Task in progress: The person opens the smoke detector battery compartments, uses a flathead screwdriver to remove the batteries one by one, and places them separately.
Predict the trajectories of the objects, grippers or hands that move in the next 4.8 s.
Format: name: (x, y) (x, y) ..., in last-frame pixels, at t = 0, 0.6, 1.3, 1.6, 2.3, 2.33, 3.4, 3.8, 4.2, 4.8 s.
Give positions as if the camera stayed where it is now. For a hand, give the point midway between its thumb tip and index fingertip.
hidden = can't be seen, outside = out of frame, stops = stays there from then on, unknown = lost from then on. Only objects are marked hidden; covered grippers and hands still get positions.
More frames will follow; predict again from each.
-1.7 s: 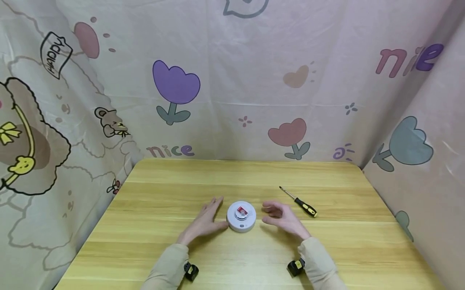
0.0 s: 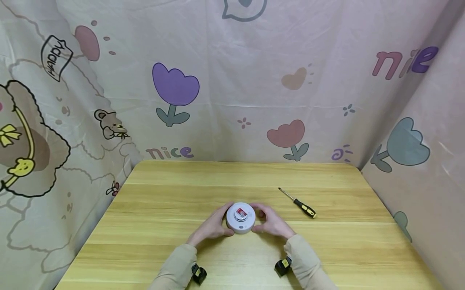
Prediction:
round white smoke detector: (240, 217) (242, 218) (243, 218) (244, 216) (246, 210) stops
right hand: (245, 220) (244, 222) (247, 220) (248, 218) (252, 211) stops

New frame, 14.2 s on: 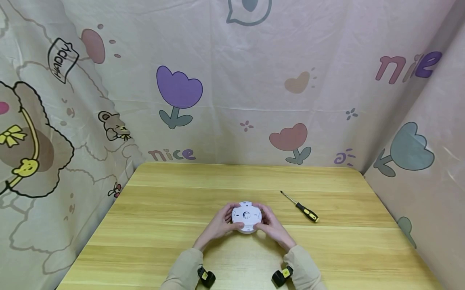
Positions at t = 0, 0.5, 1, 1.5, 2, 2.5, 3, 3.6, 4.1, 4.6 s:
white mounting plate cover: (246, 215) (247, 216) (247, 215) (247, 215) (246, 216) (246, 216) (247, 214) (253, 210) (263, 205) (278, 200)
right hand: (249, 218) (249, 220) (249, 220) (248, 219) (248, 221) (247, 220) (248, 218) (255, 216) (264, 211) (280, 206)

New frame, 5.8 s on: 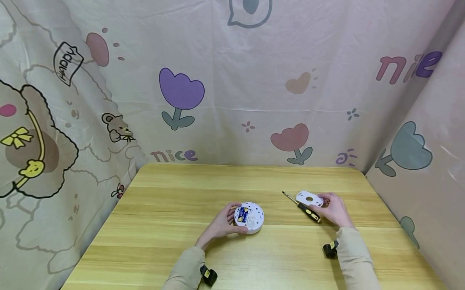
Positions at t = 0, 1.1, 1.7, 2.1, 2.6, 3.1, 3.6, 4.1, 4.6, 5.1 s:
right hand: (311, 204) (315, 207) (314, 207) (312, 204) (305, 207) (302, 215) (302, 215) (302, 213) (300, 212) (299, 209)

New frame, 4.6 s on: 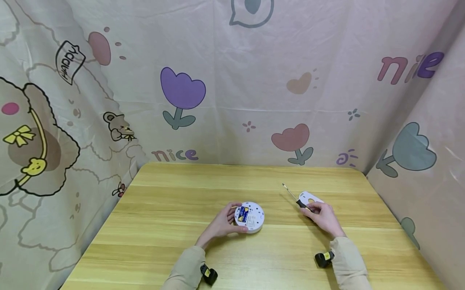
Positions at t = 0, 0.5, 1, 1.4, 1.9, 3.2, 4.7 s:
black and yellow screwdriver: (302, 204) (300, 199) (297, 199) (296, 200) (294, 201) (290, 208) (284, 208)
right hand: (300, 212) (299, 209) (297, 209) (295, 207) (294, 207) (288, 210) (284, 210)

